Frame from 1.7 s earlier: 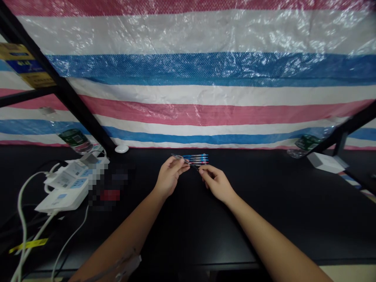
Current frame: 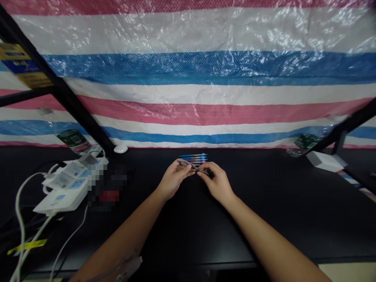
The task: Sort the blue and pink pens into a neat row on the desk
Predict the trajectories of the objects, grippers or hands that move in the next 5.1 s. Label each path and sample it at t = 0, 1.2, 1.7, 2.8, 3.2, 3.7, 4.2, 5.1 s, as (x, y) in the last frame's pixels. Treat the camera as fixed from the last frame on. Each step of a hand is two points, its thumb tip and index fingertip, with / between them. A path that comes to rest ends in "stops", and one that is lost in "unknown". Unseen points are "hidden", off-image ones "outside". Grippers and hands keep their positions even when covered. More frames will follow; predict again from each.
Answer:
clear black gel pen: (195, 168) (194, 168) (194, 167) (198, 164) (201, 163) (202, 162) (201, 163) (193, 185)
left hand: (191, 166)/(189, 165) (194, 170)/(194, 166) (193, 168)/(193, 165) (189, 166)/(188, 160) (187, 165)/(186, 160) (188, 165)/(186, 160) (187, 164)/(185, 160) (181, 168)/(183, 165)
right hand: (200, 171)/(199, 169) (197, 172)/(198, 175) (198, 171)/(197, 175) (215, 158)/(206, 161) (220, 155)/(208, 160) (222, 154)/(208, 158) (219, 156)/(207, 159) (199, 188)/(198, 185)

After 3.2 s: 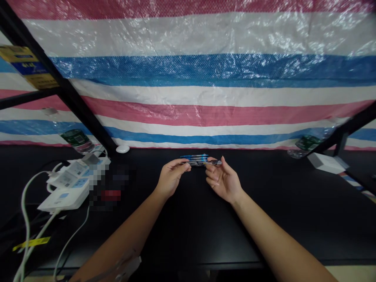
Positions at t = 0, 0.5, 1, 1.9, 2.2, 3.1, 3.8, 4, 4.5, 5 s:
clear black gel pen: (203, 164) (203, 163) (202, 164) (194, 185) (194, 189) (194, 186) stops
left hand: (189, 165)/(187, 160) (189, 165)/(188, 161) (188, 165)/(187, 161) (183, 168)/(185, 166) (183, 169)/(185, 168) (184, 161)/(183, 159) (184, 160)/(187, 159) (177, 156)/(182, 158) (186, 161)/(188, 159) (186, 162)/(189, 160)
right hand: (221, 155)/(209, 160) (223, 154)/(209, 159) (220, 156)/(208, 159) (200, 188)/(199, 185) (199, 190)/(198, 188) (198, 187)/(198, 185) (210, 162)/(210, 171) (204, 168)/(202, 165) (206, 166)/(202, 169) (206, 165)/(200, 168)

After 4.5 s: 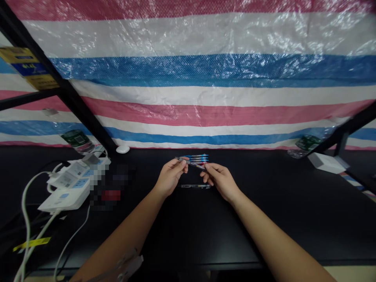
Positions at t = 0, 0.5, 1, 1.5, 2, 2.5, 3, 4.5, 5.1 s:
clear black gel pen: (193, 164) (195, 166) (194, 165) (189, 162) (190, 164) (192, 164) (196, 168) (199, 173) (198, 171)
left hand: (186, 162)/(188, 159) (186, 162)/(189, 160) (188, 163)/(189, 162) (186, 160)/(186, 161) (185, 159)/(185, 161) (187, 161)/(185, 160) (193, 166)/(192, 164) (197, 172)/(198, 170) (196, 170)/(196, 168)
right hand: (205, 166)/(202, 169) (206, 165)/(200, 168) (202, 170)/(201, 168) (201, 171)/(197, 172) (202, 171)/(198, 173) (202, 171)/(204, 169) (201, 172)/(202, 171) (203, 168)/(199, 183) (202, 169)/(200, 180)

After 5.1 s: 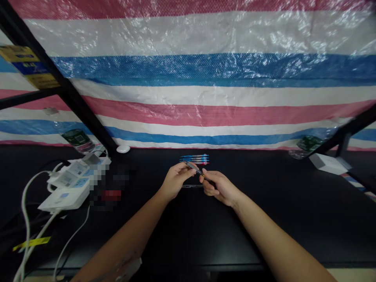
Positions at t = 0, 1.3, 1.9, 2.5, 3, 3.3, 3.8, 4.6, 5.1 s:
clear black gel pen: (199, 172) (200, 164) (198, 176) (198, 184) (195, 182) stops
left hand: (196, 170)/(197, 168) (194, 168)/(192, 164) (193, 174)/(193, 164) (196, 189)/(201, 183) (197, 189)/(201, 183) (199, 189)/(200, 181) (184, 160)/(187, 156) (182, 158)/(185, 158) (185, 160)/(187, 161)
right hand: (203, 169)/(200, 181) (220, 159)/(213, 161) (204, 174)/(204, 175) (207, 165)/(204, 161) (204, 168)/(203, 168) (207, 165)/(206, 167) (210, 160)/(209, 168) (204, 168)/(200, 171) (199, 175)/(202, 169)

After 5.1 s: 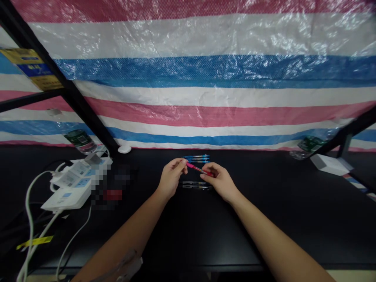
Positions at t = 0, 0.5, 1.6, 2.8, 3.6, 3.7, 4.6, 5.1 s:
pink gel pen: (199, 169) (195, 168) (189, 166) (189, 165) (194, 167) (195, 168) stops
left hand: (186, 160)/(188, 162) (192, 166)/(190, 165) (183, 157)/(183, 161) (179, 155)/(181, 160) (192, 164)/(191, 164) (193, 166)/(193, 164) (193, 166)/(193, 164) (197, 171)/(197, 168)
right hand: (200, 175)/(202, 170) (200, 175)/(200, 172) (199, 174)/(197, 176) (200, 174)/(198, 175) (202, 173)/(197, 171) (201, 173)/(199, 171) (203, 172)/(204, 172) (201, 173)/(202, 176)

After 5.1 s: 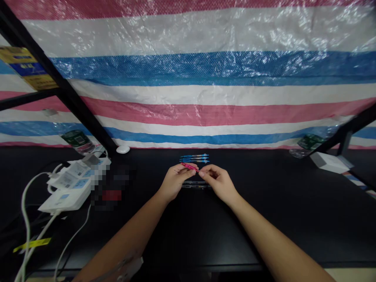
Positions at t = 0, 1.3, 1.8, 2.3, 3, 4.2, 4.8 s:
pink gel pen: (195, 169) (198, 173) (200, 176) (200, 166) (200, 166) (198, 180) (198, 180)
left hand: (196, 171)/(196, 167) (197, 173)/(198, 170) (198, 177)/(199, 173) (193, 169)/(192, 163) (195, 171)/(193, 164) (194, 190)/(201, 180) (197, 189)/(201, 180)
right hand: (200, 172)/(201, 176) (202, 171)/(200, 182) (203, 175)/(203, 185) (217, 158)/(212, 166) (222, 157)/(210, 160) (205, 177)/(205, 179) (207, 165)/(205, 161)

